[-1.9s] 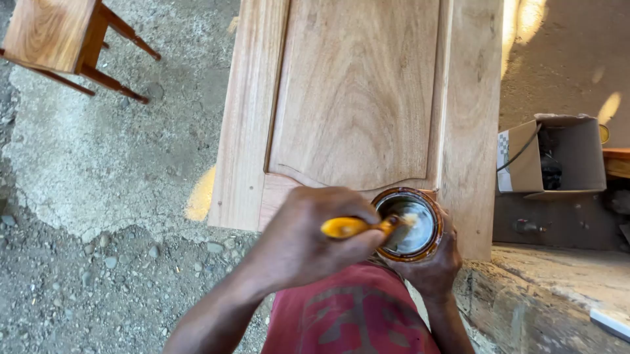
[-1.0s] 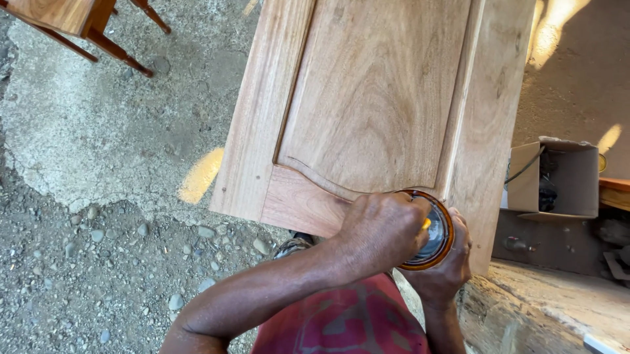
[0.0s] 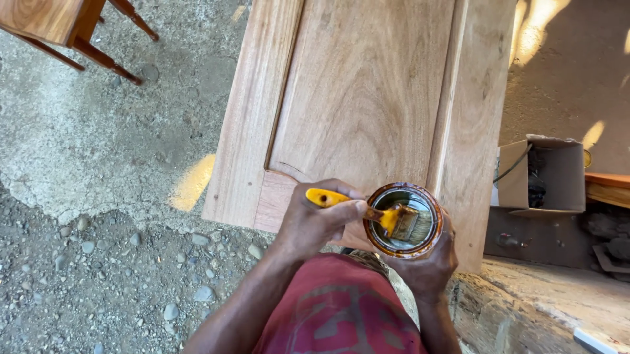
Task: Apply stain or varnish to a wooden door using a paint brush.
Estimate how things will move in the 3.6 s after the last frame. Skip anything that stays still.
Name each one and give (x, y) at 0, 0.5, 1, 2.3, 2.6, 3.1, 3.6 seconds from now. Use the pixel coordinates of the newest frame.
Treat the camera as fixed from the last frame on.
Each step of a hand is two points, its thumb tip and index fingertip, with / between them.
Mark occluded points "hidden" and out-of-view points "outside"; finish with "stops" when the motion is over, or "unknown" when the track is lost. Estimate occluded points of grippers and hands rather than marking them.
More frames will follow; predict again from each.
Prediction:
yellow-handled paint brush: (366, 210) (350, 213) (371, 241) (307, 183) (282, 175) (329, 193) (406, 182)
open can of varnish: (403, 222) (400, 222) (393, 228) (453, 226) (474, 239) (473, 249) (480, 271)
left hand: (363, 206)/(362, 205) (330, 203)/(331, 202) (364, 266)/(377, 254) (302, 183)/(301, 178) (276, 167)/(275, 171) (326, 190)/(324, 188) (407, 178)/(408, 177)
right hand: (379, 240)/(437, 209) (374, 242)/(435, 207) (368, 252)/(426, 208) (419, 249)/(481, 224) (439, 259)/(509, 241) (435, 265)/(502, 252) (438, 283)/(511, 278)

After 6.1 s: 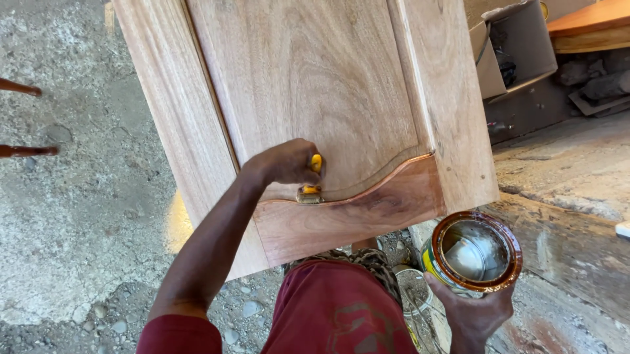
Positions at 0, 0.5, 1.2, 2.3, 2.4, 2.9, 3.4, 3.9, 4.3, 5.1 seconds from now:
yellow-handled paint brush: (312, 181) (377, 183) (349, 205) (302, 204) (327, 202) (420, 151) (422, 136) (426, 111) (431, 95) (400, 122)
open can of varnish: (472, 255) (476, 248) (475, 242) (476, 233) (476, 234) (484, 233) (492, 236) (489, 232) (488, 235) (481, 232)
left hand: (325, 184)/(324, 181) (374, 188)/(377, 183) (348, 230)/(352, 219) (301, 223)/(300, 218) (327, 225)/(327, 217) (417, 158)/(415, 152) (407, 138)/(407, 142) (426, 118)/(418, 116) (434, 97)/(433, 102) (396, 115)/(398, 113)
right hand: (428, 270)/(501, 242) (429, 267)/(503, 247) (429, 262)/(498, 242) (433, 255)/(504, 227) (433, 256)/(508, 228) (440, 254)/(512, 234) (446, 253)/(521, 232) (444, 251)/(520, 230) (442, 253)/(518, 231) (438, 254)/(512, 229)

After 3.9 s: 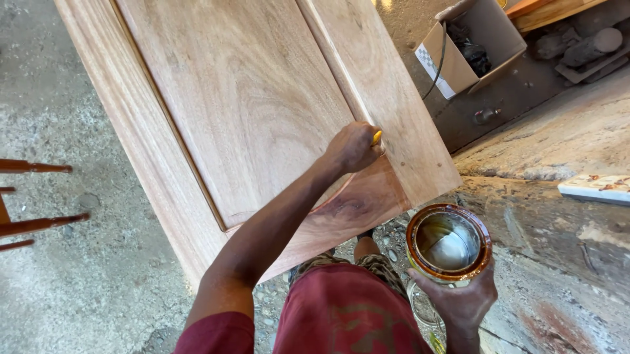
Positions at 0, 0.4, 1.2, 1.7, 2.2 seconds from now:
yellow-handled paint brush: (377, 140) (380, 124) (358, 152) (355, 151) (342, 138)
left hand: (378, 146)/(370, 144) (383, 126)/(384, 130) (353, 146)/(354, 144) (353, 148)/(353, 146) (340, 134)/(341, 131)

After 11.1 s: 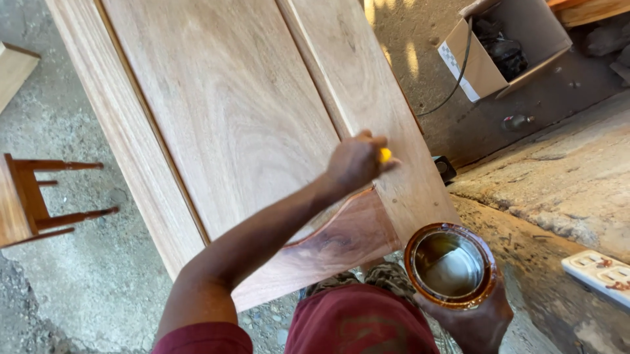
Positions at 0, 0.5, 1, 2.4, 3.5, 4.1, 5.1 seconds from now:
yellow-handled paint brush: (385, 155) (372, 160) (343, 235) (370, 256) (285, 317) (278, 321) (384, 261)
open can of varnish: hidden (441, 283) (450, 279) (457, 243) (460, 240) (458, 237) (458, 230)
left hand: (398, 165)/(381, 151) (380, 158)/(365, 147) (339, 236)/(336, 238) (367, 260)/(365, 261) (292, 312)/(288, 317) (285, 315)/(285, 319) (385, 266)/(379, 268)

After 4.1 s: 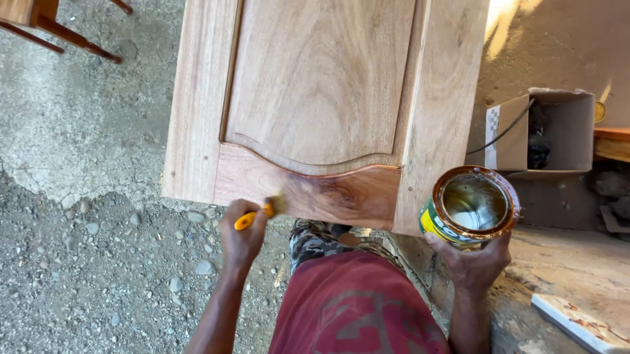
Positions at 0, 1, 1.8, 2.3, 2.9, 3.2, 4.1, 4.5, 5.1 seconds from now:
yellow-handled paint brush: (261, 212) (386, 204) (383, 201) (349, 197) (435, 151) (420, 236) (387, 140) (297, 217) (326, 209)
open can of varnish: (470, 208) (473, 203) (475, 203) (495, 205) (515, 217) (531, 221) (509, 222) (504, 214) (483, 194)
left hand: (270, 210)/(268, 214) (384, 209)/(379, 208) (383, 201)/(377, 200) (354, 198)/(351, 196) (435, 151)/(435, 147) (419, 232)/(423, 228) (393, 150)/(396, 152) (297, 213)/(296, 214) (324, 209)/(320, 209)
right hand: (430, 232)/(488, 209) (432, 226)/(496, 208) (435, 226)/(496, 212) (447, 221)/(511, 215) (461, 227)/(540, 222) (476, 229)/(548, 230) (457, 235)/(532, 226) (455, 230)/(521, 222) (439, 221)/(504, 203)

